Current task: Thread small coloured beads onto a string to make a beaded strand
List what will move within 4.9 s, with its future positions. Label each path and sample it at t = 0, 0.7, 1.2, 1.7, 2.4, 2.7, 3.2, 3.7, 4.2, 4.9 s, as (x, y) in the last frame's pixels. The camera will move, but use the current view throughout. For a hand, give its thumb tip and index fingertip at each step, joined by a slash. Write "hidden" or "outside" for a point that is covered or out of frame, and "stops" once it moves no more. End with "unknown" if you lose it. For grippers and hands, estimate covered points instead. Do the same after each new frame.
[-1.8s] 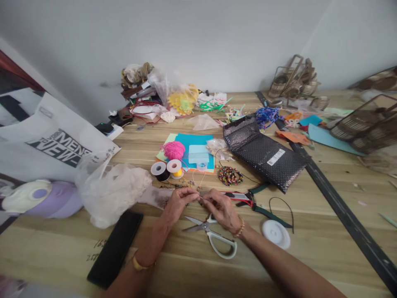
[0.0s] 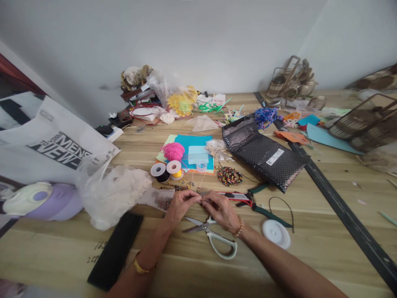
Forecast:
left hand: (201, 198)/(201, 200) (201, 197)/(203, 199) (200, 196)/(200, 200) (199, 197)/(200, 200) (200, 198)/(201, 201) (196, 195)/(196, 197) (201, 199)/(200, 207) (188, 194)/(189, 196) (188, 201)/(188, 202) (189, 198)/(191, 202)
right hand: (203, 202)/(202, 206) (204, 201)/(203, 205) (203, 201)/(203, 202) (206, 200)/(204, 200) (204, 202)/(203, 203) (205, 200)/(205, 204) (204, 202)/(203, 205) (205, 199)/(205, 203) (206, 197)/(206, 201) (214, 189)/(214, 193)

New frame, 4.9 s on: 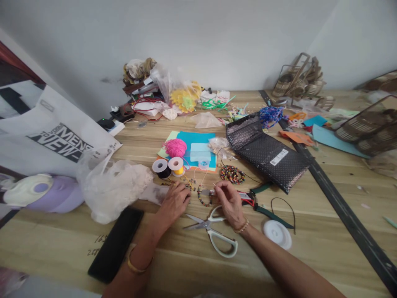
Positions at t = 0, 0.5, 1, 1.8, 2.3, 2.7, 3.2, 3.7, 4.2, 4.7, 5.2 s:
left hand: (190, 195)/(192, 199) (196, 194)/(196, 195) (201, 196)/(199, 195) (202, 196)/(201, 197) (204, 198)/(202, 198) (204, 198)/(203, 200) (205, 198)/(203, 201) (204, 197)/(203, 202) (207, 204)/(208, 206) (198, 207)/(201, 211) (198, 189)/(200, 187)
right hand: (217, 188)/(216, 191) (211, 196)/(210, 200) (209, 200)/(207, 203) (208, 201)/(206, 205) (207, 201)/(206, 204) (206, 201)/(205, 201) (205, 202)/(203, 197) (206, 203)/(205, 197) (213, 190)/(211, 193) (215, 188)/(213, 189) (211, 192)/(209, 195)

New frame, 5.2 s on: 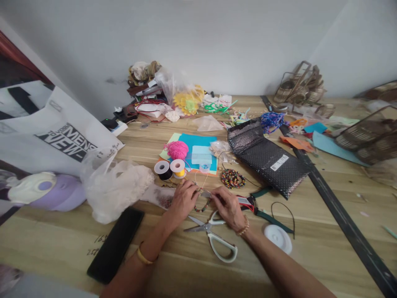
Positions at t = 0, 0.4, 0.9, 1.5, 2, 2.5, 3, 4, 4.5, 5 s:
beaded strand on string: (201, 209) (202, 209) (201, 210) (201, 209) (200, 210) (201, 210) (205, 207) (208, 200) (208, 202) (208, 197)
left hand: (199, 191)/(201, 190) (202, 189)/(202, 191) (199, 189)/(201, 188) (204, 172)/(214, 165) (207, 171)/(207, 163) (202, 187)/(205, 187) (204, 197)/(209, 198) (207, 204)/(210, 204) (206, 208)/(207, 212) (211, 205)/(214, 196)
right hand: (212, 195)/(210, 198) (213, 196)/(210, 199) (213, 196)/(210, 198) (213, 195)/(210, 198) (213, 195)/(210, 198) (214, 195)/(211, 197) (213, 195)/(210, 196) (210, 195)/(208, 200) (209, 201)/(211, 207) (212, 196)/(211, 200)

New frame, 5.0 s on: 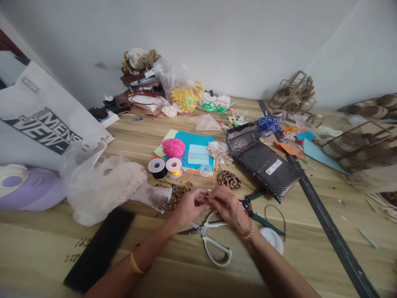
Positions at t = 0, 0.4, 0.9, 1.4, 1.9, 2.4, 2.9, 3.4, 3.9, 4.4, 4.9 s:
red and black utility knife: (243, 205) (223, 198) (225, 199) (225, 196) (227, 201) (228, 200) (229, 200) (230, 201) (231, 202) (228, 205) (227, 209)
left hand: (207, 207)/(211, 198) (205, 206)/(208, 209) (207, 206)/(210, 212) (203, 200)/(205, 204) stops
right hand: (209, 199)/(208, 202) (225, 191)/(223, 192) (227, 202)/(228, 201) (227, 204)/(224, 199) (231, 205)/(230, 208) (232, 205)/(230, 208) (233, 205)/(229, 205) (237, 209)/(230, 204) (241, 214)/(228, 199) (240, 217)/(226, 198) (233, 219)/(226, 206)

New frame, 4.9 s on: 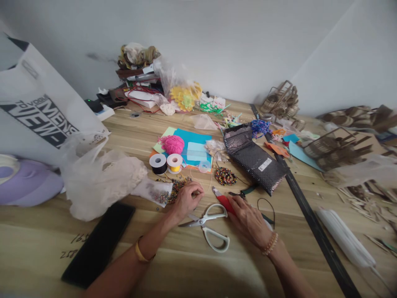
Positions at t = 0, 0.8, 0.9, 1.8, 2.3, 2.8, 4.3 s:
beaded strand on string: hidden hidden hidden (207, 196) (207, 199) (200, 202) (203, 199)
left hand: (203, 194)/(204, 196) (203, 195)/(204, 197) (203, 195)/(204, 198) (208, 195)/(209, 198) (207, 193)/(208, 192) (195, 196)/(194, 199) (198, 206)/(205, 197)
right hand: (231, 211)/(224, 199) (230, 210)/(228, 202) (233, 209)/(230, 200) (207, 202)/(207, 197) (206, 197)/(205, 197) (210, 200)/(207, 201) (212, 200)/(206, 201)

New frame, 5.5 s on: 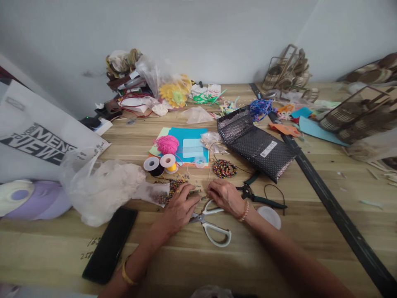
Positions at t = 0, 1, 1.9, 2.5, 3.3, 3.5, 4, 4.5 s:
right hand: (208, 191)/(208, 194) (206, 196)/(206, 201) (206, 201)/(206, 206) (206, 199)/(206, 202) stops

